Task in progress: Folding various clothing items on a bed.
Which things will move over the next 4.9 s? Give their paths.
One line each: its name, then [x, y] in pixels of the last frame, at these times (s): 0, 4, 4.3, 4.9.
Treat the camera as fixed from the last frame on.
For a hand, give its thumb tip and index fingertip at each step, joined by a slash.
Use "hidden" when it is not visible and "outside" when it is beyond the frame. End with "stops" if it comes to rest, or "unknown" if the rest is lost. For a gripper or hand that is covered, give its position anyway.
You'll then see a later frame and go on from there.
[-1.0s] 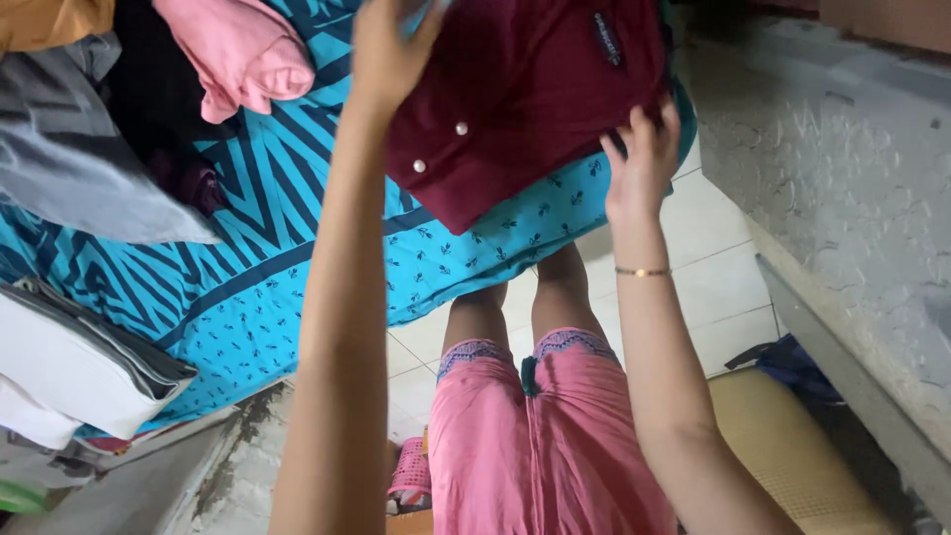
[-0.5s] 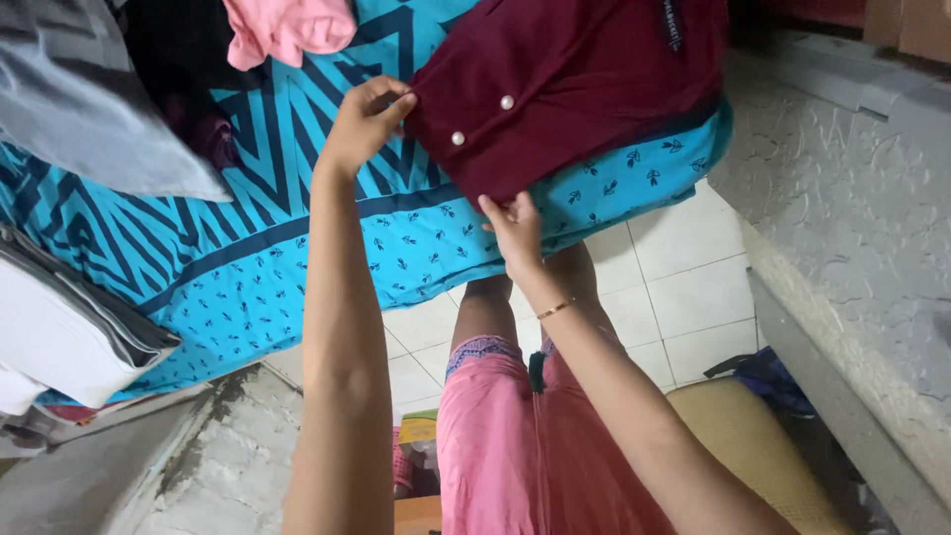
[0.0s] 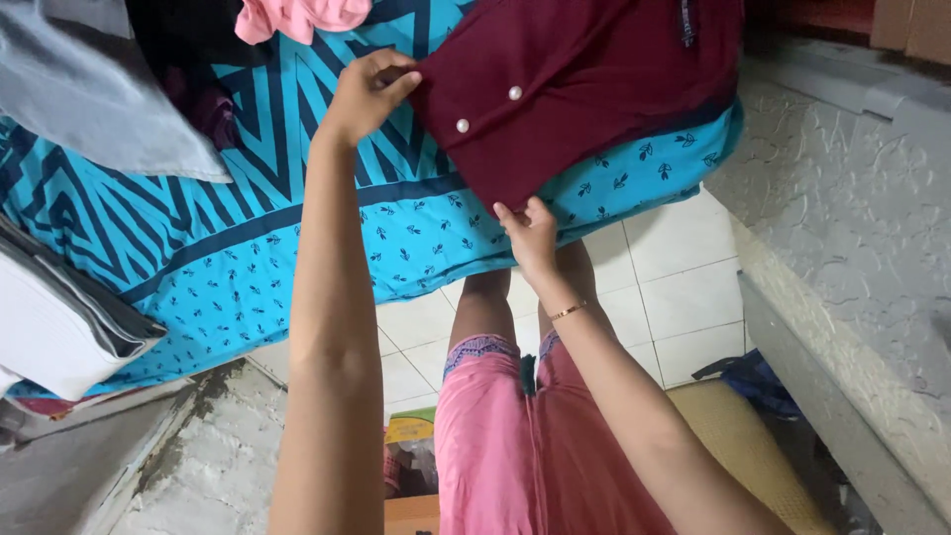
maroon cardigan with pearl buttons: [576, 62] [549, 52] [563, 48] [553, 41]
right hand: [497, 206]/[508, 210] [681, 89]/[680, 88] [584, 123]/[587, 129] [527, 140]/[534, 152]

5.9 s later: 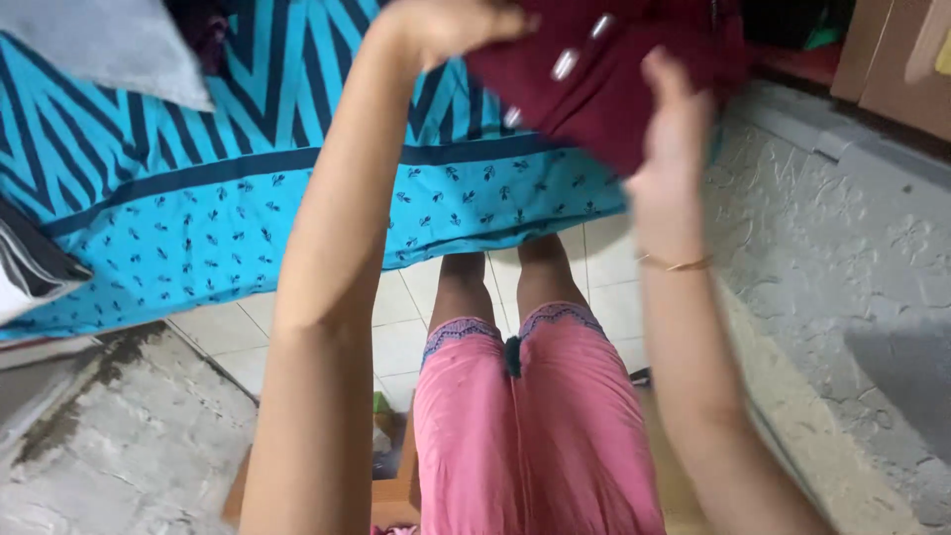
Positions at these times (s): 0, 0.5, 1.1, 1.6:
maroon cardigan with pearl buttons: [617, 52] [550, 0] [516, 47] [512, 87]
left hand: [524, 40]/[520, 18] [448, 1]/outside [479, 171]/[466, 158] [449, 138]/[437, 123]
right hand: [659, 55]/[646, 51] outside [596, 128]/[602, 120] [603, 118]/[613, 101]

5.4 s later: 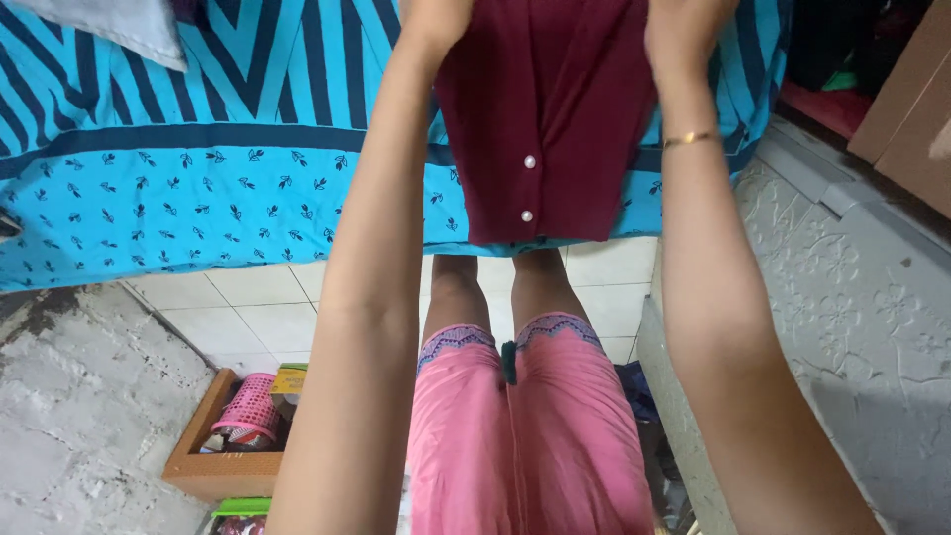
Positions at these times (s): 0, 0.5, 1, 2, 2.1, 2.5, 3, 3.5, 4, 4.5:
maroon cardigan with pearl buttons: hidden hidden hidden [549, 134] [546, 140] [551, 160] [548, 157] [546, 159] stops

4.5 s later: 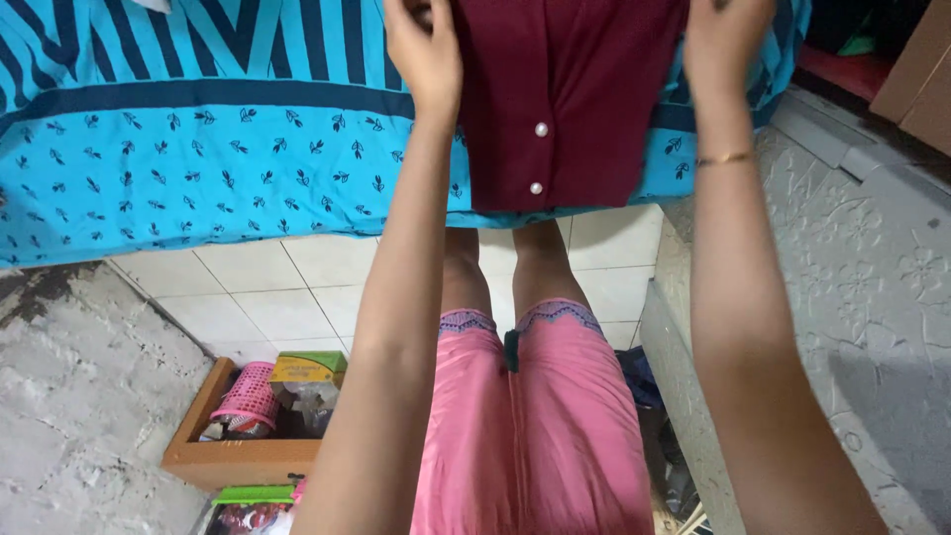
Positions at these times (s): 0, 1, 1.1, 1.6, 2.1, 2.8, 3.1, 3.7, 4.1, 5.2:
maroon cardigan with pearl buttons: [562, 59] [564, 70] [555, 64] [437, 307] outside outside outside outside outside outside
left hand: outside [514, 155]/[491, 118] [502, 162]/[484, 123] [349, 365]/[356, 310] outside outside outside outside outside outside
right hand: outside [602, 155]/[622, 106] [607, 159]/[620, 111] [502, 367]/[487, 312] outside outside outside outside outside outside

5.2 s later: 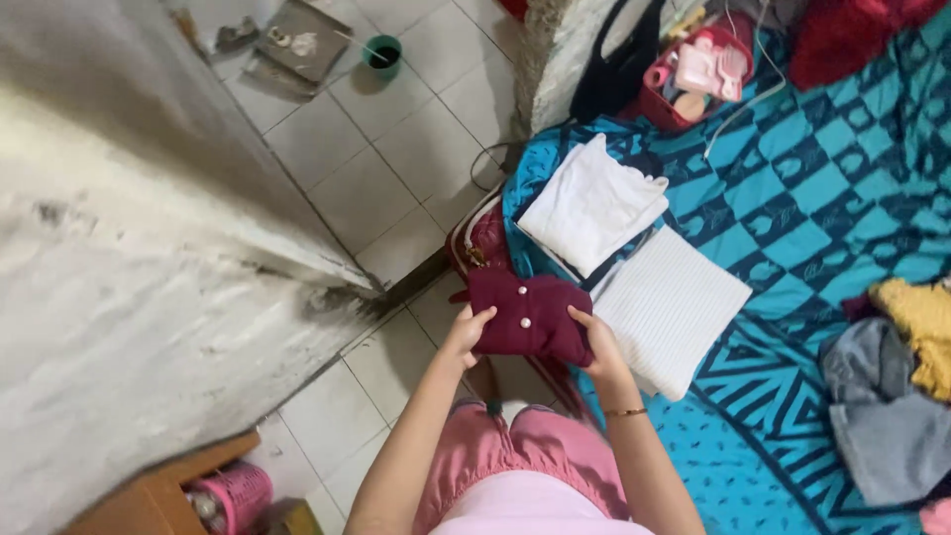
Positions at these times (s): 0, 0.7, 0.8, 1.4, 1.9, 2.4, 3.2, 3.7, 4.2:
maroon cardigan with pearl buttons: [528, 312] [555, 252] [567, 232] [582, 223] [594, 231] stops
left hand: [495, 309]/[496, 295] [526, 211]/[530, 205] [538, 186]/[542, 177] [530, 226]/[527, 220] [517, 256]/[521, 248] [555, 331]/[566, 321] [639, 525]/[666, 519] outside outside
right hand: [570, 308]/[556, 305] [587, 231]/[579, 230] [599, 207]/[594, 202] [580, 256]/[582, 254] [584, 292]/[588, 287] [607, 361]/[616, 348] outside outside outside

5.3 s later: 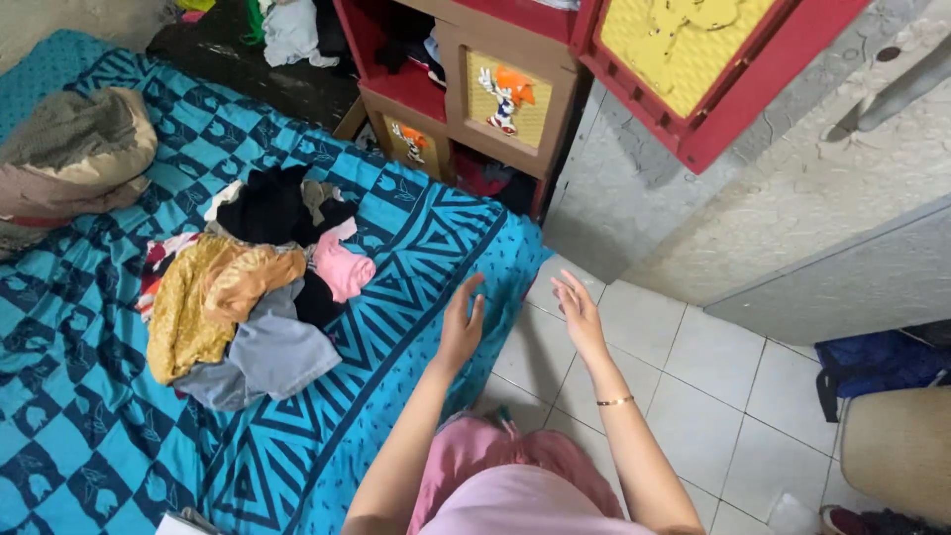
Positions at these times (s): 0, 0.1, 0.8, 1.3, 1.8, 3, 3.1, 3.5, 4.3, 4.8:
light pink garment: [340, 267] [340, 267] [340, 267] [340, 267] [340, 267] [375, 237] [379, 240] [385, 238] [413, 165] [387, 143]
left hand: [480, 299]/[479, 278] [479, 273]/[478, 253] [445, 151]/[435, 136] [381, 157]/[368, 152] [352, 229]/[347, 232] [385, 185]/[384, 191] [393, 183]/[389, 189] [367, 176]/[371, 179] [362, 108]/[349, 96] [357, 128]/[341, 138]
right hand: [563, 291]/[563, 270] [559, 267]/[557, 250] [506, 128]/[499, 121] [415, 102]/[407, 102] [369, 154]/[365, 156] [358, 191]/[360, 187] [363, 197]/[367, 193] [372, 180]/[370, 182] [361, 73]/[346, 86] outside

